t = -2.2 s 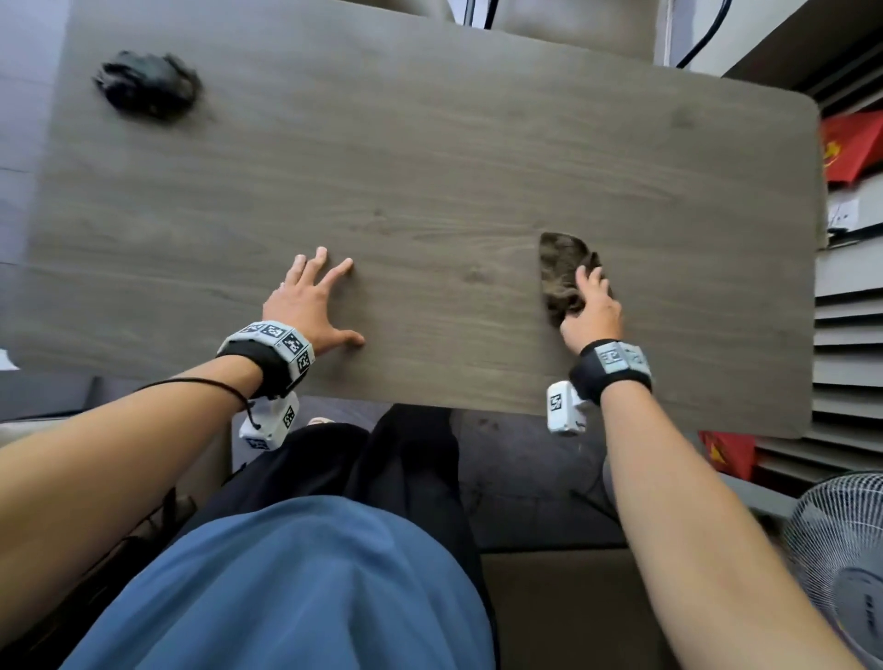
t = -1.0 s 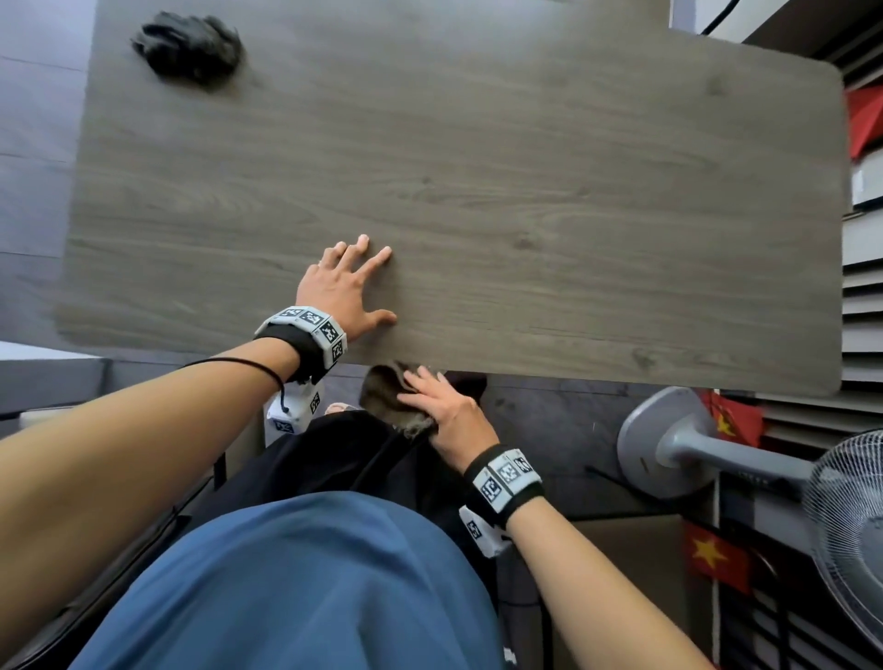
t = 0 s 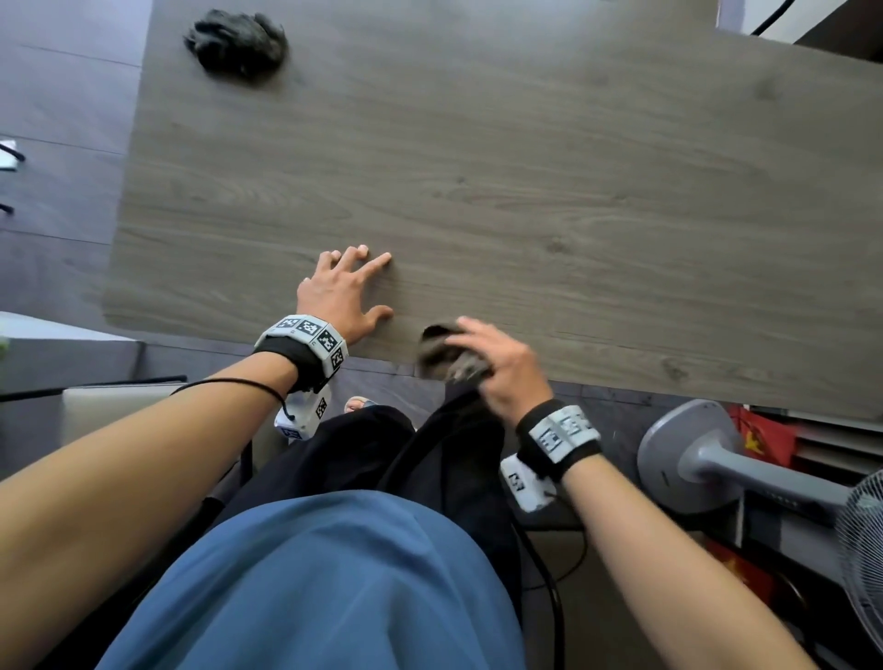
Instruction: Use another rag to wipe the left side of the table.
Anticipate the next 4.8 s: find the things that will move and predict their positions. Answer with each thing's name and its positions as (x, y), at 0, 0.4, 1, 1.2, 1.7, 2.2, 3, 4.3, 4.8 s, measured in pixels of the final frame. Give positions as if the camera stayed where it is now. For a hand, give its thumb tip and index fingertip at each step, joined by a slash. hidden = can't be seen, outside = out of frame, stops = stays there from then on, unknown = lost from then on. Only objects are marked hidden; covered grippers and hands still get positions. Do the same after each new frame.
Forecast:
brown rag: (450, 355) (446, 289) (518, 256) (449, 246) (401, 344) (340, 308) (325, 274) (330, 215) (186, 370)
left hand: (392, 310)/(386, 254) (371, 292)/(379, 258) (368, 307)/(377, 260) (325, 303)/(361, 268) (316, 305)/(333, 282) (298, 298)/(316, 278) (256, 314)/(257, 271) (188, 308)/(172, 269) (160, 298)/(153, 265)
right hand: (489, 376)/(453, 337) (466, 347)/(451, 293) (551, 286)/(534, 248) (464, 303)/(446, 253) (438, 350)/(401, 316) (377, 344)/(343, 298) (371, 319)/(339, 262) (363, 222)/(343, 186) (222, 387)/(172, 373)

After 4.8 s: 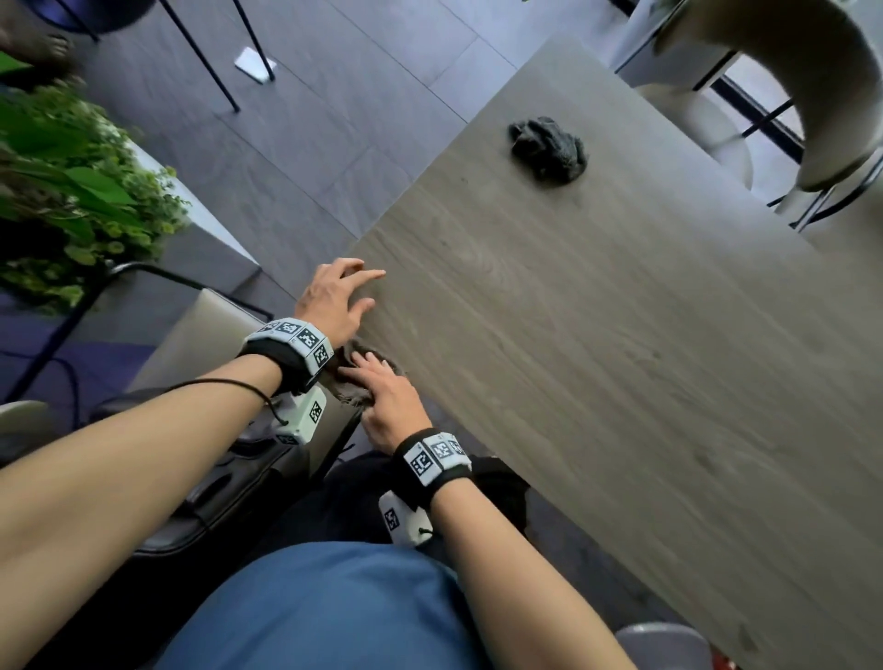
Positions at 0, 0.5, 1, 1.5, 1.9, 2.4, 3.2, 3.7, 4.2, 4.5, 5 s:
brown rag: (356, 376) (494, 246) (399, 358) (360, 266) (383, 448) (516, 356) (722, 459) (686, 456) outside (882, 330) (826, 296)
left hand: (367, 301)/(379, 272) (349, 297)/(357, 270) (334, 285)/(334, 265) (320, 259)/(308, 241) (389, 339)/(383, 289) (440, 369)/(413, 305) (616, 447)/(627, 386) (705, 373)/(702, 290) (721, 376)/(730, 281) (729, 376)/(732, 280) (730, 376)/(734, 279)
right hand: (376, 409)/(342, 370) (487, 300)/(482, 252) (432, 346)/(399, 323) (350, 316)/(325, 271) (401, 463)/(368, 432) (503, 426)/(489, 367) (682, 481)/(685, 455) (675, 496)/(685, 464) outside (853, 340)/(871, 319) (848, 318)/(838, 280)

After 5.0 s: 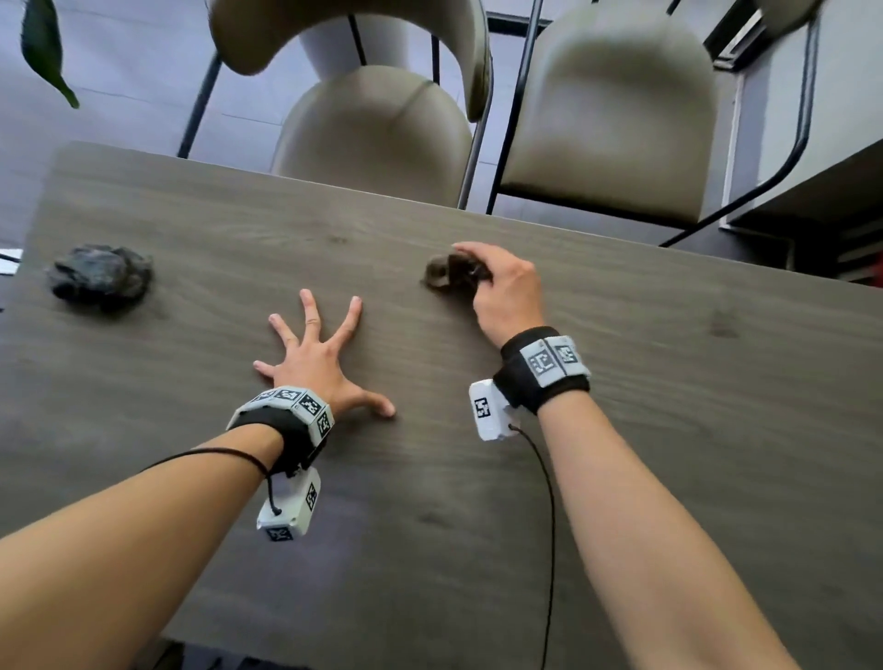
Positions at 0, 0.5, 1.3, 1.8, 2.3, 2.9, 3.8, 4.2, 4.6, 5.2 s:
brown rag: (454, 272) (470, 243) (608, 268) (451, 278) (478, 280) (578, 292) (456, 359) (594, 307) (433, 399) (562, 362)
left hand: (401, 417)/(364, 301) (398, 416)/(358, 297) (397, 417)/(357, 297) (399, 418)/(358, 298) (398, 418)/(358, 296) (399, 418)/(357, 297) (399, 418)/(358, 298) (400, 422)/(360, 299) (399, 420)/(362, 302) (363, 518)/(339, 390)
right hand: (489, 283)/(457, 247) (467, 285)/(453, 238) (589, 310)/(598, 269) (491, 297)/(458, 264) (483, 333)/(463, 287) (563, 345)/(561, 294) (466, 420)/(436, 379) (597, 358)/(579, 314) (440, 457)/(409, 417) (542, 419)/(558, 353)

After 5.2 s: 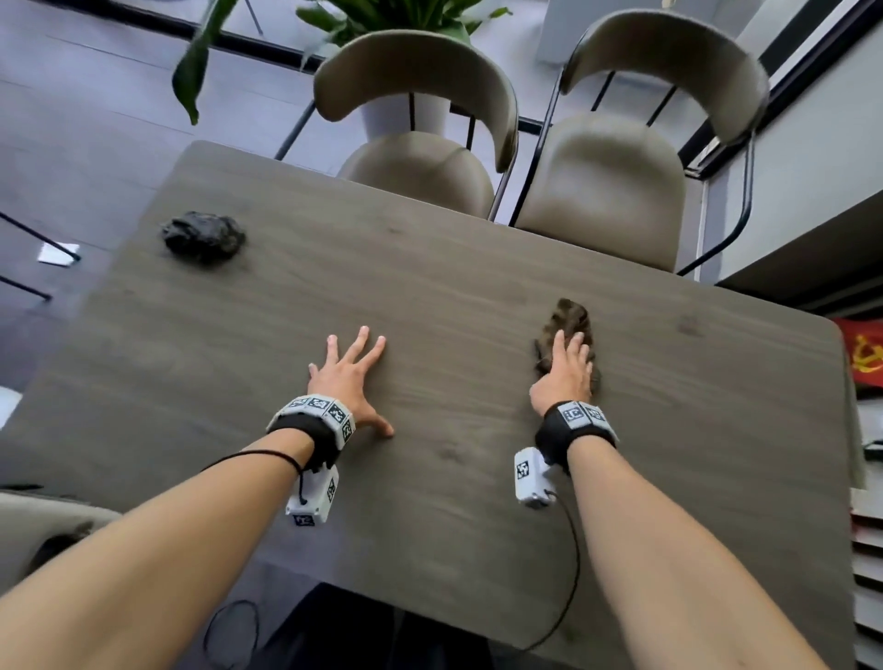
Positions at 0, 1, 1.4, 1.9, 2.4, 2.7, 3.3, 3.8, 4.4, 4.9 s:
brown rag: (564, 338) (444, 394) (530, 397) (389, 449) (531, 450) (361, 524) (424, 497) (588, 514) (527, 556) (384, 600)
left hand: (394, 442)/(384, 340) (394, 458)/(373, 352) (393, 458)/(372, 352) (380, 442)/(374, 354) (389, 463)/(371, 353) (389, 463)/(373, 355) (390, 460)/(372, 352) (390, 460)/(372, 352) (390, 457)/(369, 353) (391, 457)/(363, 360)
right hand: (546, 385)/(561, 333) (454, 446)/(449, 405) (563, 406)/(551, 382) (393, 519)/(381, 466) (510, 497)/(519, 453) (373, 561)/(347, 514) (419, 570)/(420, 515) (567, 568)/(565, 523) (544, 630)/(531, 570) (424, 665)/(398, 613)

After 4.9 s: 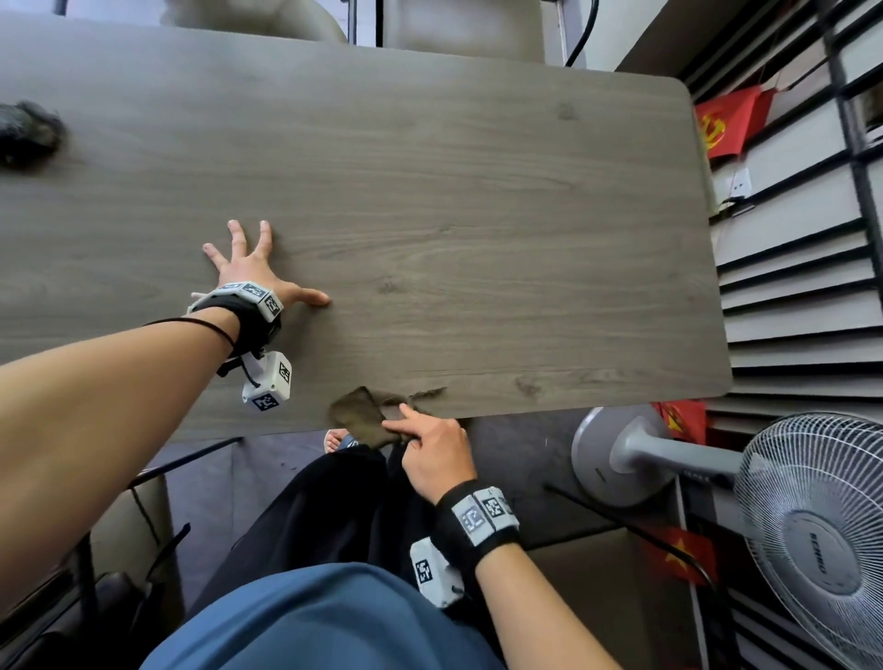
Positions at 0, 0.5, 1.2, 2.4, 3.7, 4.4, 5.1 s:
brown rag: (370, 416) (450, 374) (641, 361) (483, 365) (456, 345) (516, 285) (570, 210)
left hand: (332, 305)/(267, 225) (331, 302)/(269, 231) (329, 299)/(266, 228) (330, 297)/(269, 232) (337, 295)/(270, 230) (446, 248)/(399, 197) (453, 246)/(409, 189)
right hand: (420, 445)/(386, 421) (455, 424)/(440, 396) (624, 384)/(624, 377) (501, 380)/(492, 346) (485, 398)/(449, 353) (533, 339)/(510, 289) (566, 260)/(557, 214)

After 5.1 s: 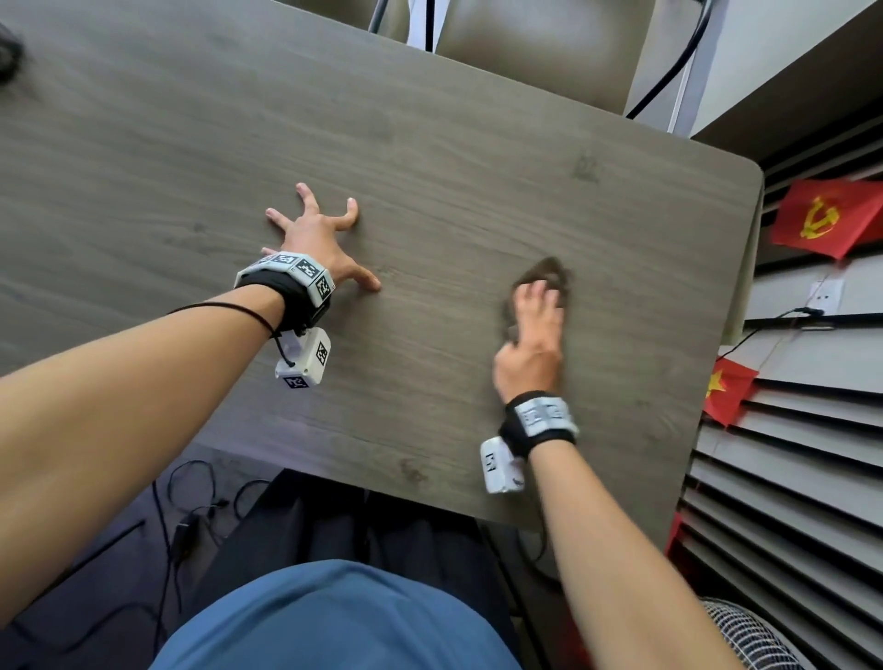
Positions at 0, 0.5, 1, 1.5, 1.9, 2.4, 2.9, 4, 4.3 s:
brown rag: (538, 292) (478, 315) (393, 292) (593, 249) (394, 297) (478, 212) (570, 249) (420, 166) (497, 213)
left hand: (384, 294)/(364, 212) (384, 294)/(365, 213) (377, 287)/(366, 215) (383, 294)/(366, 213) (380, 285)/(366, 213) (381, 289)/(364, 210) (392, 235)/(380, 155) stops
right hand: (512, 347)/(524, 290) (497, 374)/(475, 320) (388, 351)/(375, 295) (557, 293)/(586, 242) (425, 346)/(395, 299) (468, 277)/(471, 216) (590, 251)/(599, 211) (422, 233)/(410, 176) (524, 212)/(515, 173)

